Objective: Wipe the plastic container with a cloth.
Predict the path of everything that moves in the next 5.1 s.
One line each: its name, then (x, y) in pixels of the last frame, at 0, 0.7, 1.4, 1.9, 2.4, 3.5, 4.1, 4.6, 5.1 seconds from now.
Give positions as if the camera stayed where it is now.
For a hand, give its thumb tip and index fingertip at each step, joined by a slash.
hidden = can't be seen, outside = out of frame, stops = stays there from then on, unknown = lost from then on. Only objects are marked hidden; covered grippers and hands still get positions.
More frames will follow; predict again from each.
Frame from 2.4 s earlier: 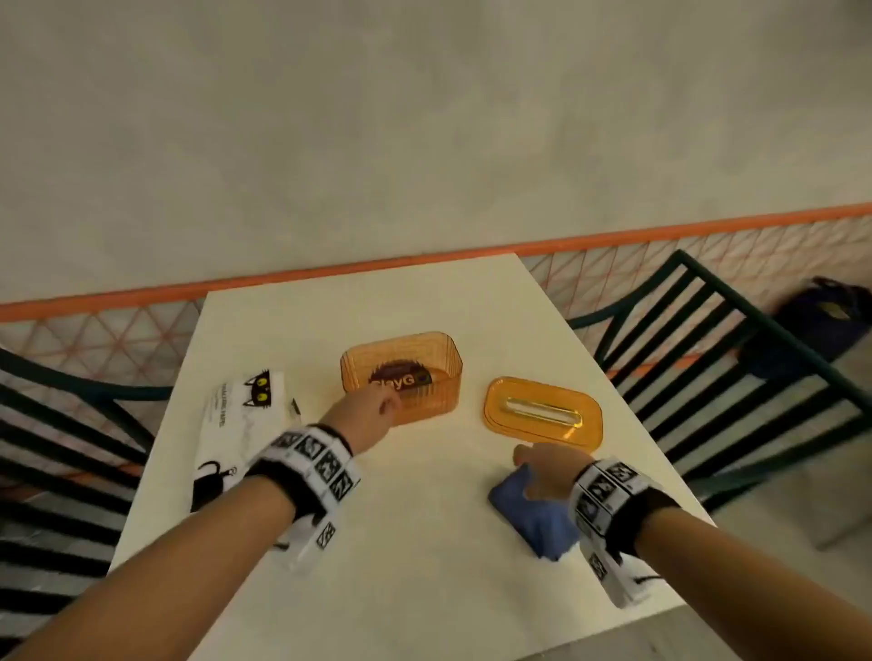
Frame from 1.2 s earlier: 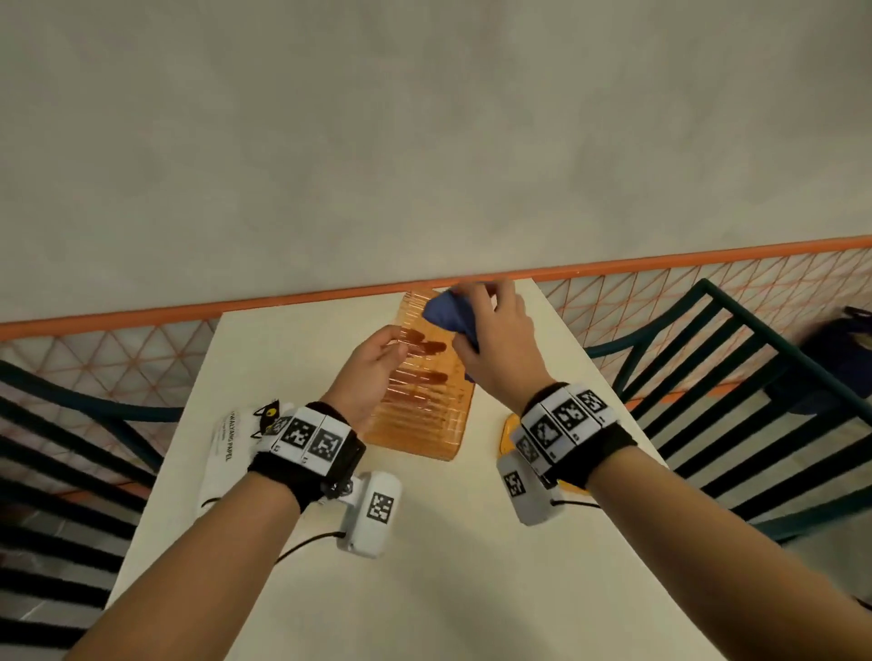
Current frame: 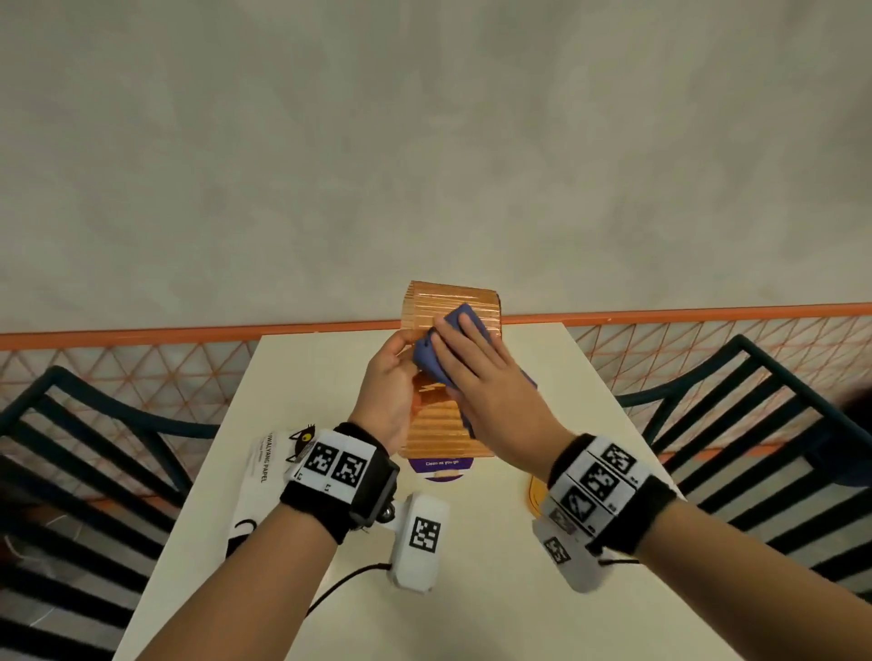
orange plastic container: (447, 375) (446, 358) (467, 369) (468, 354) (443, 409) (453, 375) (441, 370) (453, 393) (479, 406)
blue cloth: (444, 343) (443, 340) (449, 290) (497, 267) (429, 343) (477, 305) (444, 336) (450, 315) (500, 325)
left hand: (431, 349)/(442, 330) (412, 327)/(430, 320) (436, 336)/(446, 301) (460, 361)/(468, 325) (412, 334)/(439, 318) (440, 387)/(467, 335) (406, 333)/(430, 323) (415, 344)/(447, 352) (430, 343)/(456, 364)
right hand: (454, 386)/(434, 338) (459, 362)/(438, 321) (463, 320)/(442, 275) (499, 261)/(477, 233) (440, 343)/(408, 320) (475, 293)/(448, 276) (448, 325)/(413, 309) (449, 306)/(421, 295) (510, 316)/(481, 308)

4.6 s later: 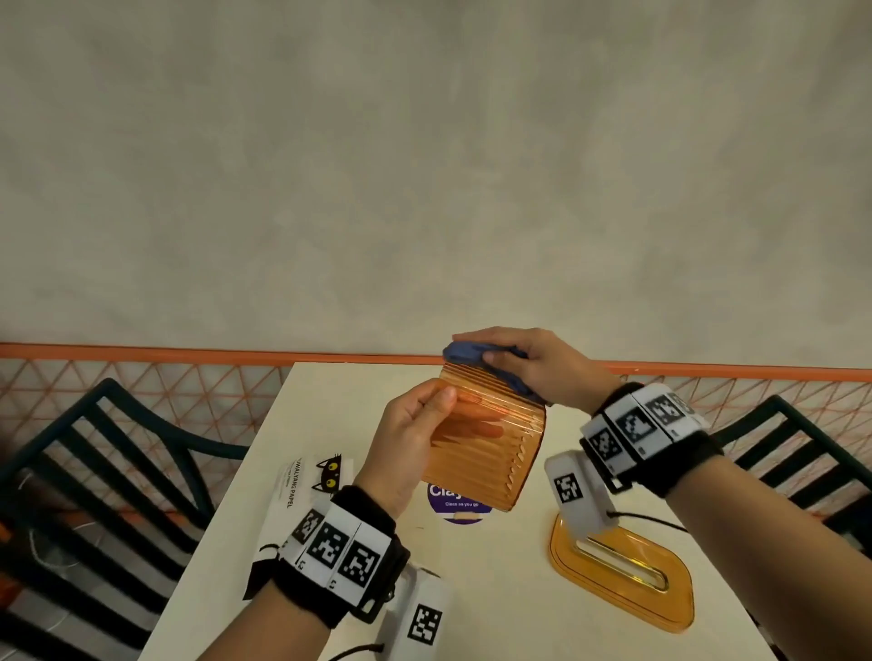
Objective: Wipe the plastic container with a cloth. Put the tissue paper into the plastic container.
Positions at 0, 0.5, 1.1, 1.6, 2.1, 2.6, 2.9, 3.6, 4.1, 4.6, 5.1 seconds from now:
orange plastic container: (486, 436) (514, 454) (478, 417) (483, 417) (478, 404) (447, 400) (452, 397) (443, 405) (447, 445) (455, 489) (458, 494)
blue cloth: (484, 360) (530, 371) (482, 369) (467, 336) (447, 329) (459, 340) (479, 331) (492, 363) (560, 514) (551, 600) (559, 622)
left hand: (451, 385)/(481, 396) (467, 386)/(489, 407) (467, 405)/(479, 367) (468, 407)/(482, 377) (455, 380)/(467, 355) (458, 384)/(468, 364) (464, 408)/(480, 394) (479, 436)/(498, 427) (491, 471)/(507, 457) (508, 516)/(507, 514) (505, 523)/(509, 514)
right hand: (483, 351)/(457, 339) (540, 364)/(513, 354) (493, 398)/(463, 371) (478, 355)/(454, 328) (469, 359)/(431, 339) (473, 355)/(443, 333) (478, 318)/(451, 300) (495, 362)/(470, 324) (583, 514)/(540, 484) (578, 637)/(532, 589) outside/(533, 608)

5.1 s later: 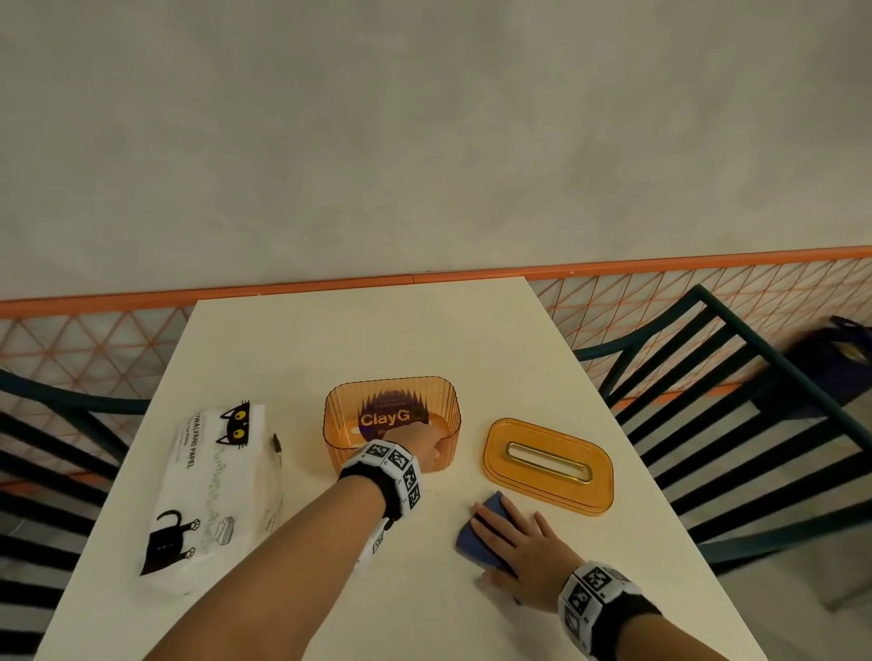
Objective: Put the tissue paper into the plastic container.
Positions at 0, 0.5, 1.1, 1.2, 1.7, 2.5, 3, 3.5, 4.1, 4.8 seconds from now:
tissue pack with cat-print plastic wrapper: (215, 488) (215, 488) (215, 488) (197, 481) (148, 516) (136, 517) (82, 558) (66, 574) outside outside
left hand: (435, 446)/(441, 436) (335, 415)/(344, 402) (234, 499)/(209, 463) (233, 508)/(216, 470) (110, 485)/(139, 466) (121, 524)/(109, 520) (40, 559)/(69, 565) (27, 593)/(48, 584) (174, 513)/(183, 481) (217, 483)/(207, 478)
right hand: (487, 572)/(466, 519) (434, 444)/(423, 447) (283, 473)/(288, 480) (281, 476)/(294, 484) (281, 483)/(290, 497) (284, 499)/(295, 513) (283, 493)/(295, 508) (290, 506)/(295, 511) (308, 502)/(308, 515) (378, 506)/(381, 507)

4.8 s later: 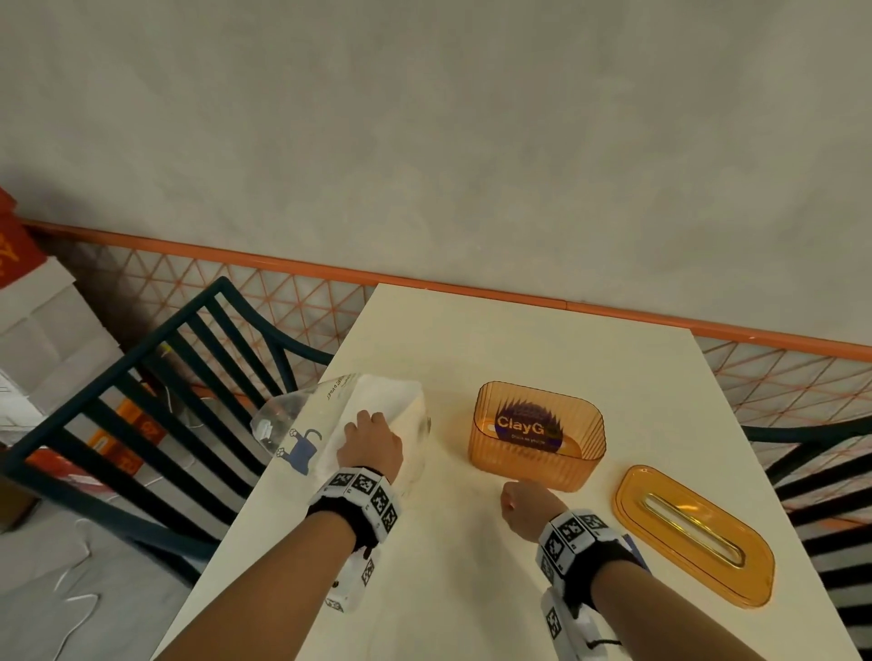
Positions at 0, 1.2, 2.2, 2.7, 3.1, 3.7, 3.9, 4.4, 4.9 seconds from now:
orange plastic container: (537, 436) (534, 439) (528, 455) stops
stack of white tissues: hidden (386, 403) (450, 350) (523, 384) (521, 338) (531, 351) (530, 361) (526, 370) (532, 426)
left hand: (388, 428)/(379, 422) (383, 438)/(380, 419) (422, 357)/(422, 356) (487, 408)/(503, 396) (399, 315)/(419, 319) (504, 331)/(510, 330) (507, 339)/(515, 340) (498, 343)/(509, 349) (496, 399)/(483, 405)
right hand: (507, 499)/(506, 502) (525, 452)/(509, 450) (524, 359)/(515, 377) (541, 361)/(539, 359) (576, 335)/(567, 306) (588, 326)/(577, 319) (593, 323)/(576, 347) (570, 349)/(556, 365) (579, 419)/(610, 393)

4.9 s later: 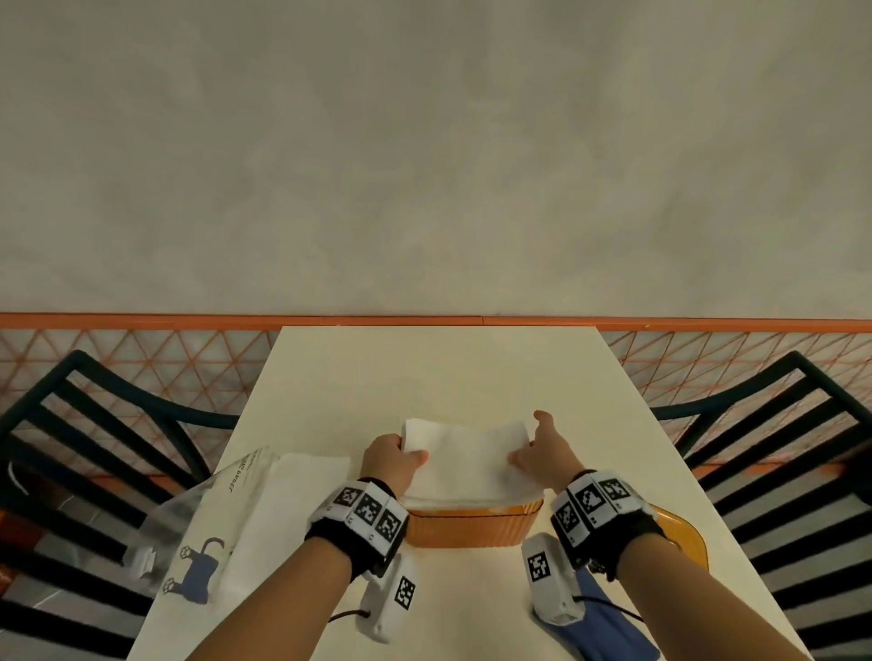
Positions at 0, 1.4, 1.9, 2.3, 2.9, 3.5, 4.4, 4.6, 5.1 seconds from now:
stack of white tissues: (467, 463) (470, 465) (479, 527) stops
stack of white tissues: hidden hidden hidden hidden (300, 491) (303, 440) (439, 425) (444, 421) (463, 442)
left hand: (424, 449)/(412, 456) (456, 477)/(454, 464) (341, 512)/(305, 491) (321, 505)/(303, 489) (324, 524)/(310, 478) (279, 464)/(278, 456) (361, 427)/(405, 444) (396, 421)/(422, 433) (417, 417)/(403, 413)
right hand: (512, 452)/(537, 416) (500, 491)/(468, 472) (530, 487)/(524, 454) (532, 498)/(530, 460) (532, 504)/(533, 462) (520, 470)/(535, 434) (493, 403)/(493, 366) (486, 411)/(476, 387) (493, 409)/(491, 406)

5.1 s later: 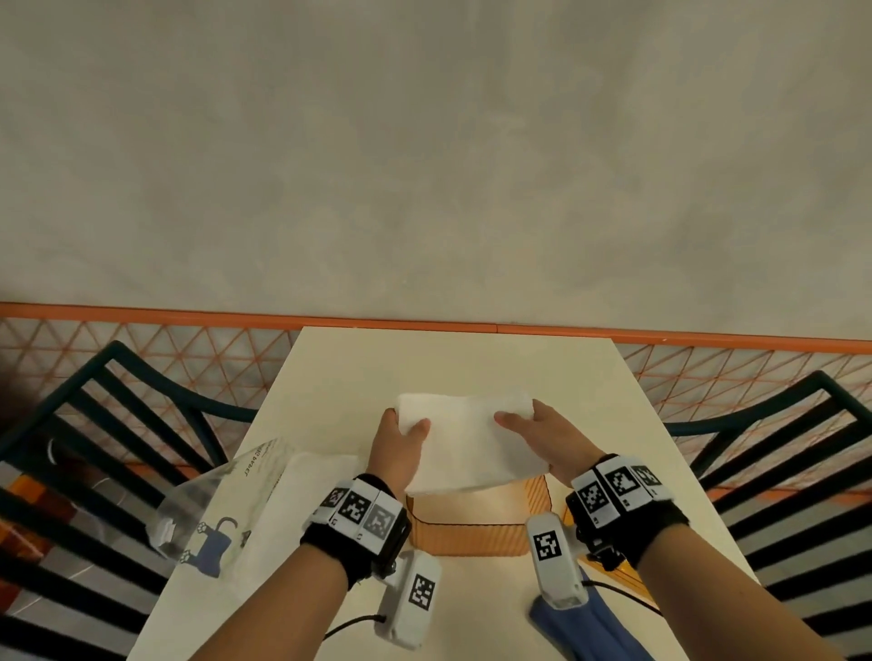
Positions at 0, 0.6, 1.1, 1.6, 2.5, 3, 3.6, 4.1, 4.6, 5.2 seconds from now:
stack of white tissues: (466, 440) (512, 478) (484, 483) (479, 492) (474, 501) stops
stack of white tissues: hidden hidden hidden hidden hidden hidden (316, 478) (326, 453) (452, 438) (479, 456)
left hand: (423, 413)/(411, 410) (469, 476)/(458, 455) (442, 465)/(429, 456) (437, 473)/(447, 455) (359, 460)/(354, 448) (332, 500)/(316, 490) (334, 580)/(322, 531) (305, 471)/(307, 447) (450, 479)/(445, 447) (437, 428)/(438, 443)
right hand: (496, 410)/(495, 407) (548, 487)/(546, 473) (526, 485)/(533, 477) (511, 471)/(498, 451) (531, 467)/(522, 436) (530, 491)/(541, 452) (524, 495)/(542, 452) (512, 453)/(537, 419) (455, 430)/(460, 407) (518, 427)/(510, 433)

